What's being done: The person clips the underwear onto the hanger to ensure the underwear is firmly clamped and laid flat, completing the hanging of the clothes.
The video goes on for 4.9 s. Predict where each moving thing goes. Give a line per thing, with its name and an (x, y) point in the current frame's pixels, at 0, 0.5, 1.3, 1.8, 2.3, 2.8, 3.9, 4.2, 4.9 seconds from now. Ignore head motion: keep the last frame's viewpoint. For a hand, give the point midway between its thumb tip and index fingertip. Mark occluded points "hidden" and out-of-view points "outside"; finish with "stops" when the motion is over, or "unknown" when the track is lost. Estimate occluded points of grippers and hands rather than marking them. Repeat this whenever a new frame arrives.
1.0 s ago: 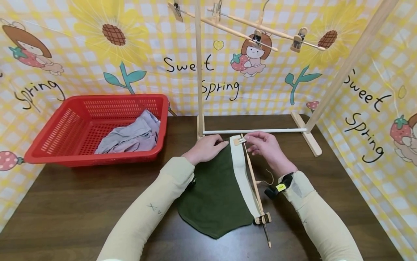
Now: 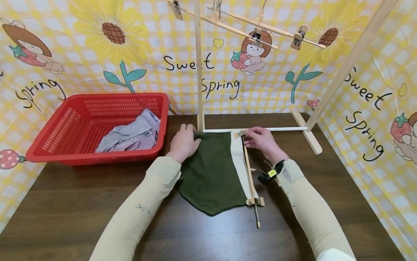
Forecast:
left hand: (191, 135) (209, 148) (227, 190) (233, 203) (229, 206) (244, 199) (239, 200) (239, 201) (242, 202)
right hand: (238, 132) (243, 135) (241, 183) (239, 202) (247, 198) (253, 188) (260, 191) (258, 191) (254, 191)

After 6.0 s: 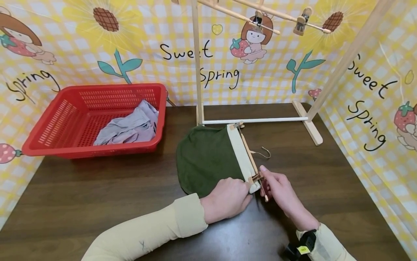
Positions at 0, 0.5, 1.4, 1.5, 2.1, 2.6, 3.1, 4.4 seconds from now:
dark green underwear: (213, 161) (219, 168) (220, 174) (221, 174) (234, 169) (235, 175) (236, 178) (292, 122)
wooden clip hanger: (250, 154) (256, 160) (251, 160) (251, 160) (259, 154) (260, 154) (259, 155) (313, 102)
left hand: (239, 195) (247, 199) (251, 209) (250, 209) (233, 189) (213, 124) (190, 57) (193, 58)
right hand: (253, 176) (251, 162) (242, 158) (242, 158) (249, 151) (251, 152) (251, 157) (302, 98)

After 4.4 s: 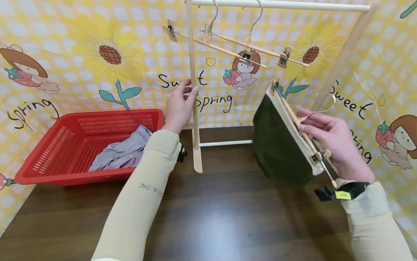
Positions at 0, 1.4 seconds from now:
dark green underwear: (283, 141) (325, 86)
wooden clip hanger: (299, 123) (341, 46)
right hand: (289, 119) (330, 44)

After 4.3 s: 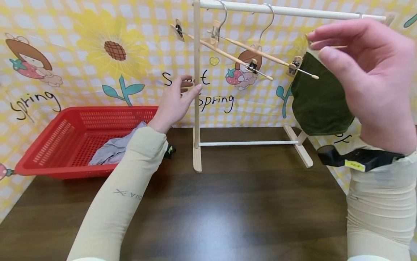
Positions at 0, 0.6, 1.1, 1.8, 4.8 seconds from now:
left hand: (190, 82) (165, 88) (147, 97) (132, 113) unknown
right hand: (317, 45) (260, 84) (208, 120) (149, 149) (140, 164)

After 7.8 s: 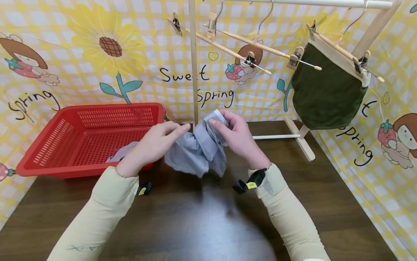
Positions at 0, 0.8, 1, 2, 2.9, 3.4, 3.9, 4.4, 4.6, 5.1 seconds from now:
grey boxer briefs: (197, 147) (215, 149) (218, 148) (214, 145) (184, 175) (199, 207) (209, 213) (208, 208) stops
left hand: (181, 130) (201, 152) (194, 153) (157, 110) unknown
right hand: (203, 120) (211, 121) (222, 119) (254, 139) (233, 217) (233, 224) (248, 236) (227, 186) (221, 183) (223, 184)

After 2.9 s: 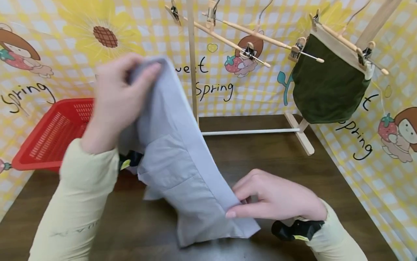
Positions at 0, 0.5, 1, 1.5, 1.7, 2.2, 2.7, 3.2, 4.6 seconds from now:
grey boxer briefs: (182, 170) (197, 201) (208, 207) (207, 203) (207, 203) (207, 203) (207, 203) (208, 198) (214, 195)
right hand: (231, 212) (231, 218) (247, 230) (225, 180) (220, 177) (222, 179) (221, 179) (219, 159) (231, 171)

